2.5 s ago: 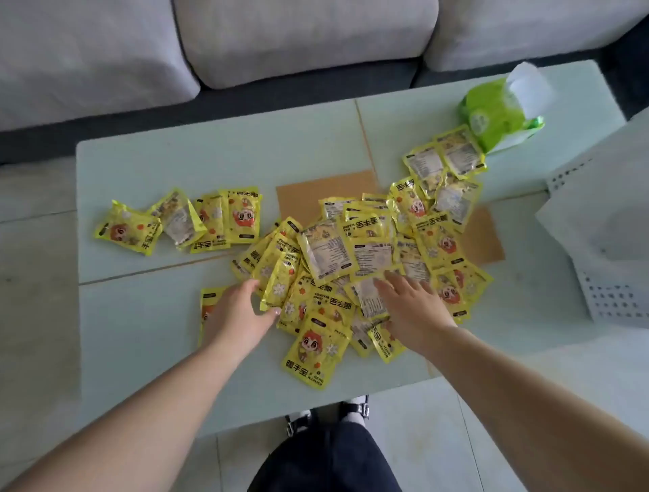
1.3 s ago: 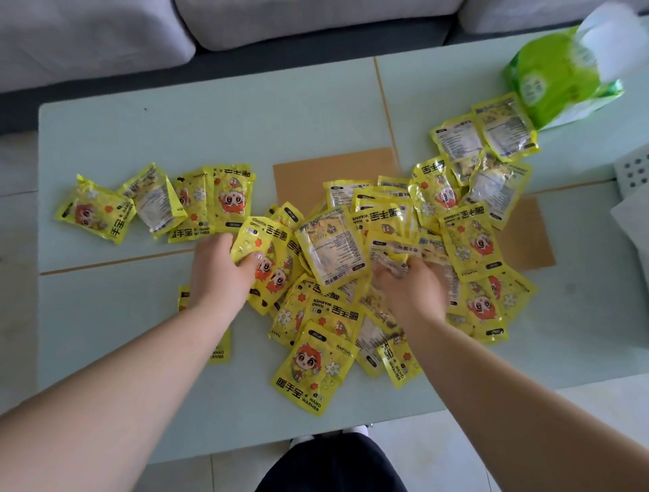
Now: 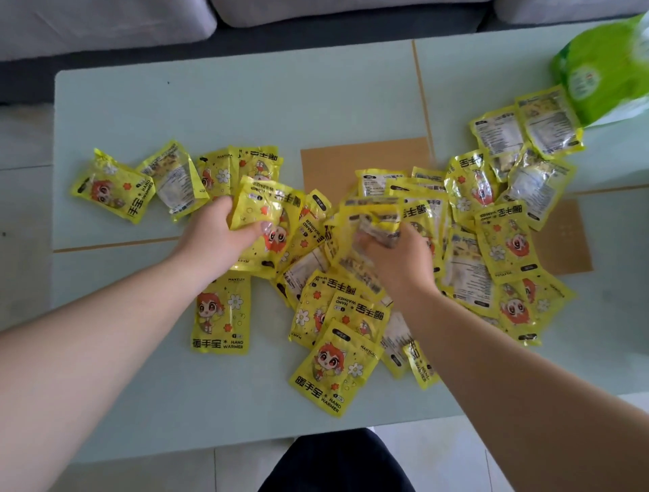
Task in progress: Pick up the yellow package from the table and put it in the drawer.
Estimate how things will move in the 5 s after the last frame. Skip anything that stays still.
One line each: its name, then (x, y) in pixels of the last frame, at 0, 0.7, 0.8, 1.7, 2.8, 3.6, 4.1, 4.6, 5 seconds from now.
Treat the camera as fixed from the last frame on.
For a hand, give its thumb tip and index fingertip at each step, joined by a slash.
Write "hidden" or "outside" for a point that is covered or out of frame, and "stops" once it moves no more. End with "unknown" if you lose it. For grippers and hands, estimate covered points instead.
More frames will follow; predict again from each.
bunch of yellow hand warmer packets: (265, 226) (345, 369) (347, 368) (480, 403) outside outside outside outside outside
bunch of yellow hand warmer packets: (367, 238) (434, 291) (436, 301) outside outside outside outside outside outside
left hand: (271, 216)/(242, 214) (341, 370)/(321, 354) (343, 371)/(320, 361) (520, 416)/(463, 355) outside outside outside outside outside
right hand: (359, 229)/(373, 233) (430, 272)/(458, 267) (430, 282)/(461, 276) outside outside outside outside outside outside

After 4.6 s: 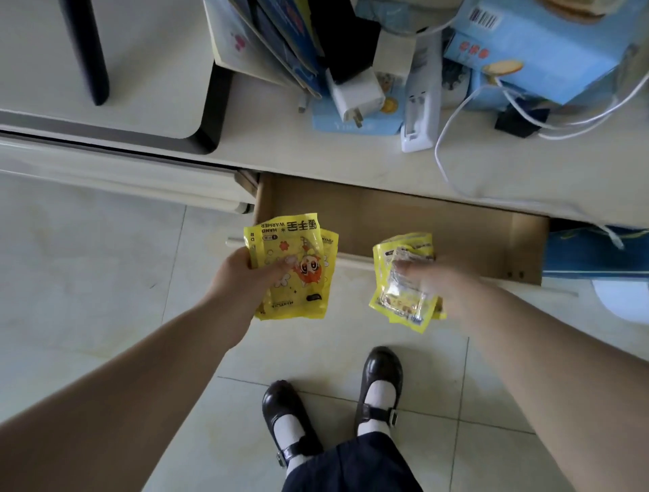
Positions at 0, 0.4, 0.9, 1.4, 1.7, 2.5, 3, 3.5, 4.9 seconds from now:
bunch of yellow hand warmer packets: (292, 267) (291, 299) (303, 304) (313, 255) (305, 232) (309, 222) (303, 223) (295, 227) (293, 234)
bunch of yellow hand warmer packets: (406, 281) (397, 337) (394, 353) (378, 267) (368, 252) (365, 238) (373, 238) (383, 238) (368, 245)
wooden drawer with white front: (399, 235) (396, 260) (393, 276) (382, 274) stops
left hand: (295, 258)/(289, 254) (295, 291)/(287, 284) (306, 296)/(302, 291) (320, 249)/(310, 247) (310, 227)/(298, 222) (340, 267)/(345, 237) (342, 259)/(339, 225) (356, 258)/(358, 234) (250, 356)/(257, 335)
right hand: (381, 263)/(398, 270) (377, 317)/(385, 316) (376, 323)/(383, 328) (378, 247)/(384, 249) (366, 232)/(371, 234) (366, 227)/(379, 228) (382, 228)/(406, 222) (401, 229)/(405, 226) (273, 337)/(281, 303)

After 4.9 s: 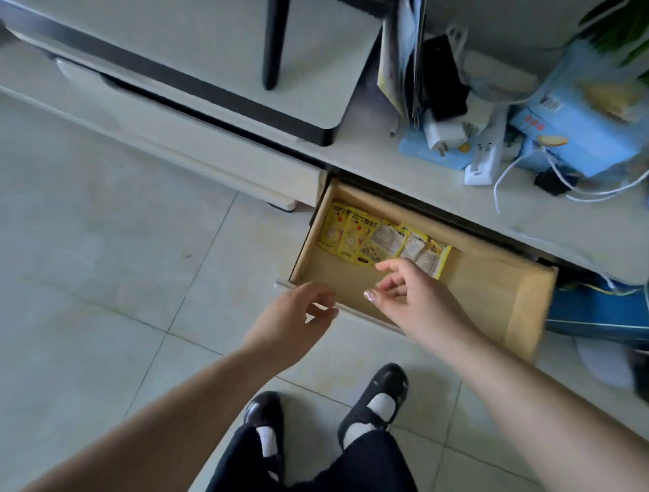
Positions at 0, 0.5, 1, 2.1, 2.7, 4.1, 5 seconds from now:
left hand: (331, 309)/(337, 294) outside unknown
right hand: (364, 292)/(371, 268) outside unknown

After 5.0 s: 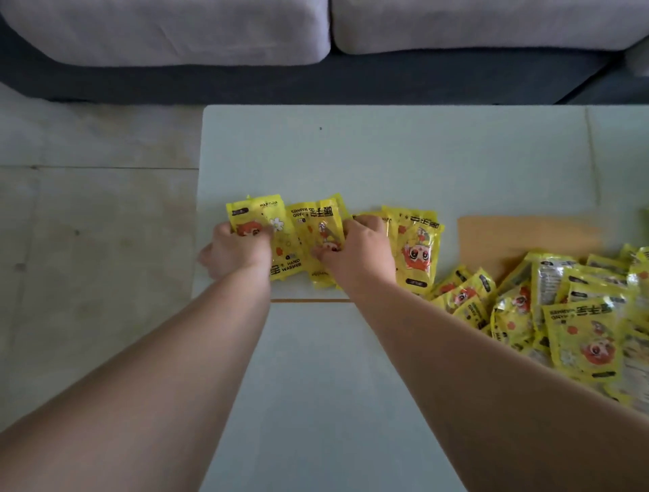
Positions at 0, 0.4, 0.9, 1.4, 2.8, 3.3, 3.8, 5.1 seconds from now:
bunch of yellow hand warmer packets: (264, 236) (275, 229) (363, 257) (393, 258) outside outside hidden outside
bunch of yellow hand warmer packets: (322, 236) (333, 240) (502, 238) (573, 289) outside hidden hidden outside
left hand: (273, 219)/(247, 222) (290, 218)/(262, 209) (375, 249)/(358, 248) (396, 257)/(367, 249) outside outside unknown
right hand: (314, 246)/(336, 239) (320, 242)/(341, 241) (470, 234)/(480, 226) (526, 280)/(535, 277) outside outside unknown

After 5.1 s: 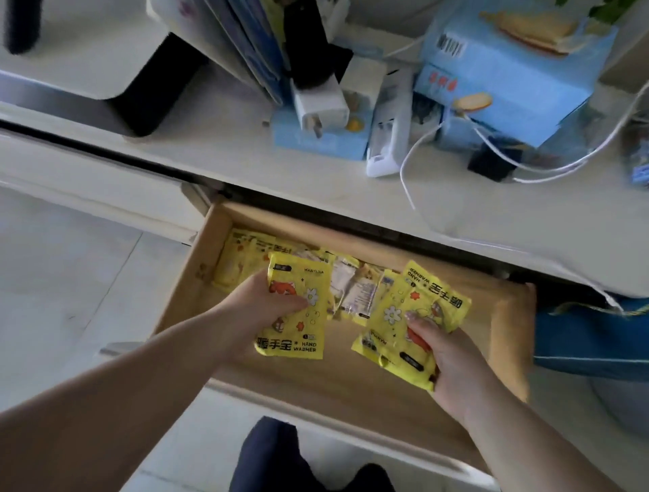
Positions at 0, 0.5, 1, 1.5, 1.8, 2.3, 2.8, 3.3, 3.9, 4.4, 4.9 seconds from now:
bunch of yellow hand warmer packets: (295, 305) (307, 269) (305, 278) (313, 279) (314, 277) (314, 277) (325, 274) (315, 281) stops
bunch of yellow hand warmer packets: (412, 324) (355, 289) (368, 294) (382, 299) (397, 302) stops
left hand: (309, 301)/(307, 287) (325, 271)/(289, 239) (357, 328)/(369, 276) (369, 338)/(385, 291) (386, 327)/(393, 298) (352, 324)/(374, 283) (332, 306)/(338, 266) (324, 388)/(324, 362) (281, 362)/(295, 346) unknown
right hand: (404, 319)/(397, 306) (343, 282)/(366, 280) (361, 286)/(375, 281) (395, 295)/(406, 288) (422, 295)/(429, 306) (421, 300)/(435, 290) (399, 315)/(372, 283) (331, 431)/(324, 373) (323, 396)/(312, 376) unknown

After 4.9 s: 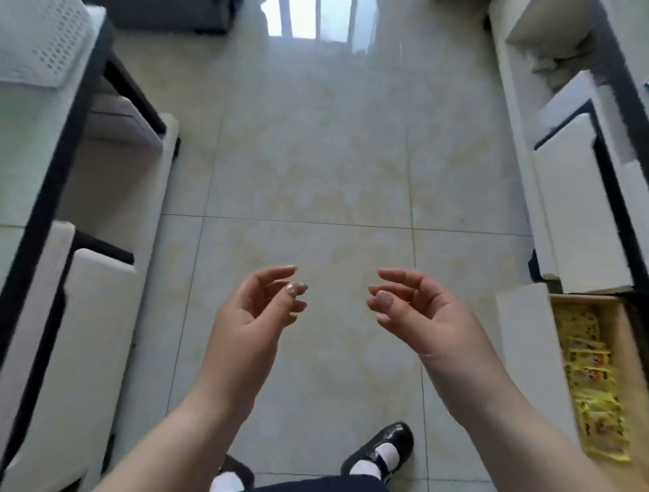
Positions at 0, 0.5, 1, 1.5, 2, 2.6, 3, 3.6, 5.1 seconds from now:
left hand: (294, 285)/(299, 269) outside outside outside outside outside outside outside outside
right hand: (378, 297)/(381, 276) outside outside outside outside outside outside outside outside

